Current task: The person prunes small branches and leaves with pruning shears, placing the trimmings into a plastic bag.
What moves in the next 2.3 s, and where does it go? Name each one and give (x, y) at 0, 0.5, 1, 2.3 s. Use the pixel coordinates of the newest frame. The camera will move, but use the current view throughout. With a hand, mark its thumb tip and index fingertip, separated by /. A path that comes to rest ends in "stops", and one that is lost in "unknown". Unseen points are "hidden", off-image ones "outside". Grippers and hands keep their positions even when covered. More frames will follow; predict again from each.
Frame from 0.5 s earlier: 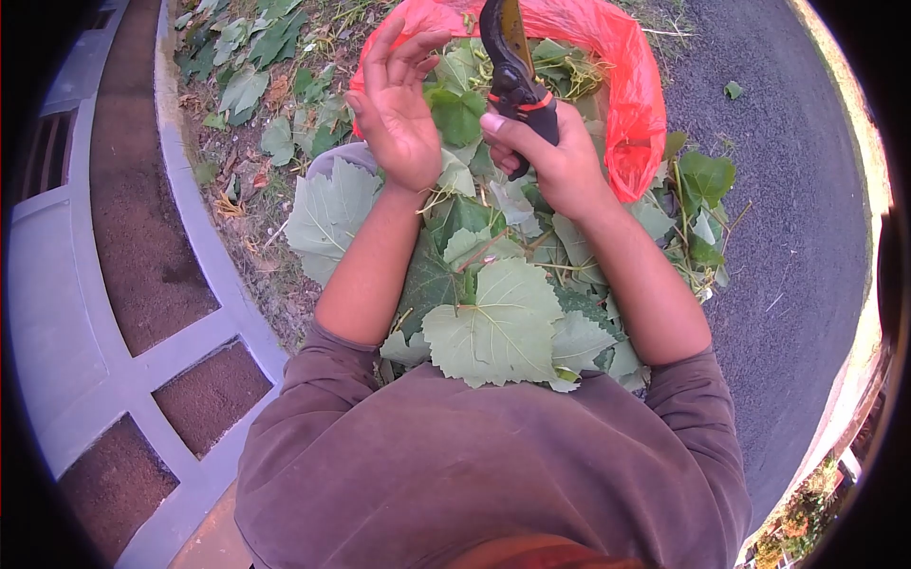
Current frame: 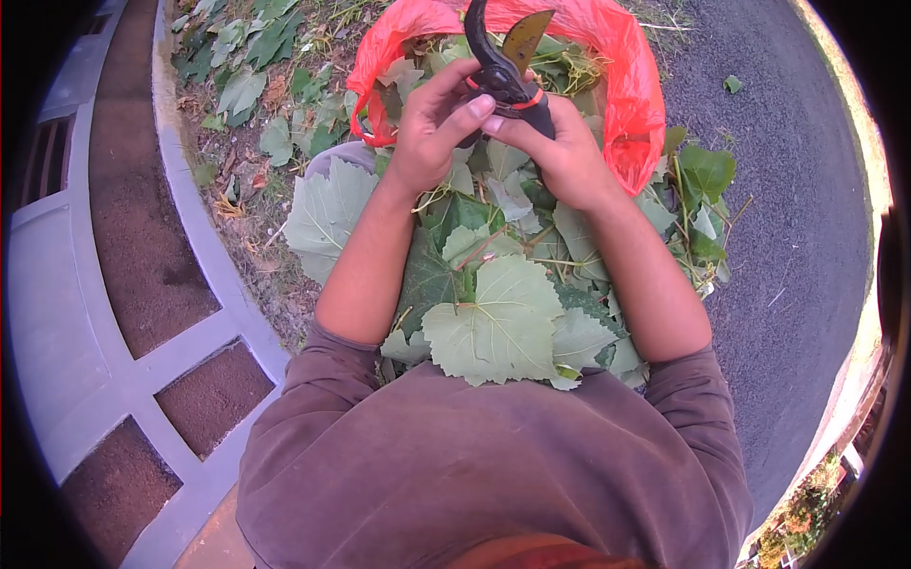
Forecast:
black and orange pruning shears: (507, 80) (489, 68) (505, 57) (510, 60)
left hand: (476, 98)/(497, 65) (485, 92)/(466, 51) (491, 99)/(483, 47) (492, 100)/(485, 51)
right hand: (490, 118)/(483, 103) (509, 93)/(537, 57) (516, 89)/(529, 56) (530, 76)/(539, 53)

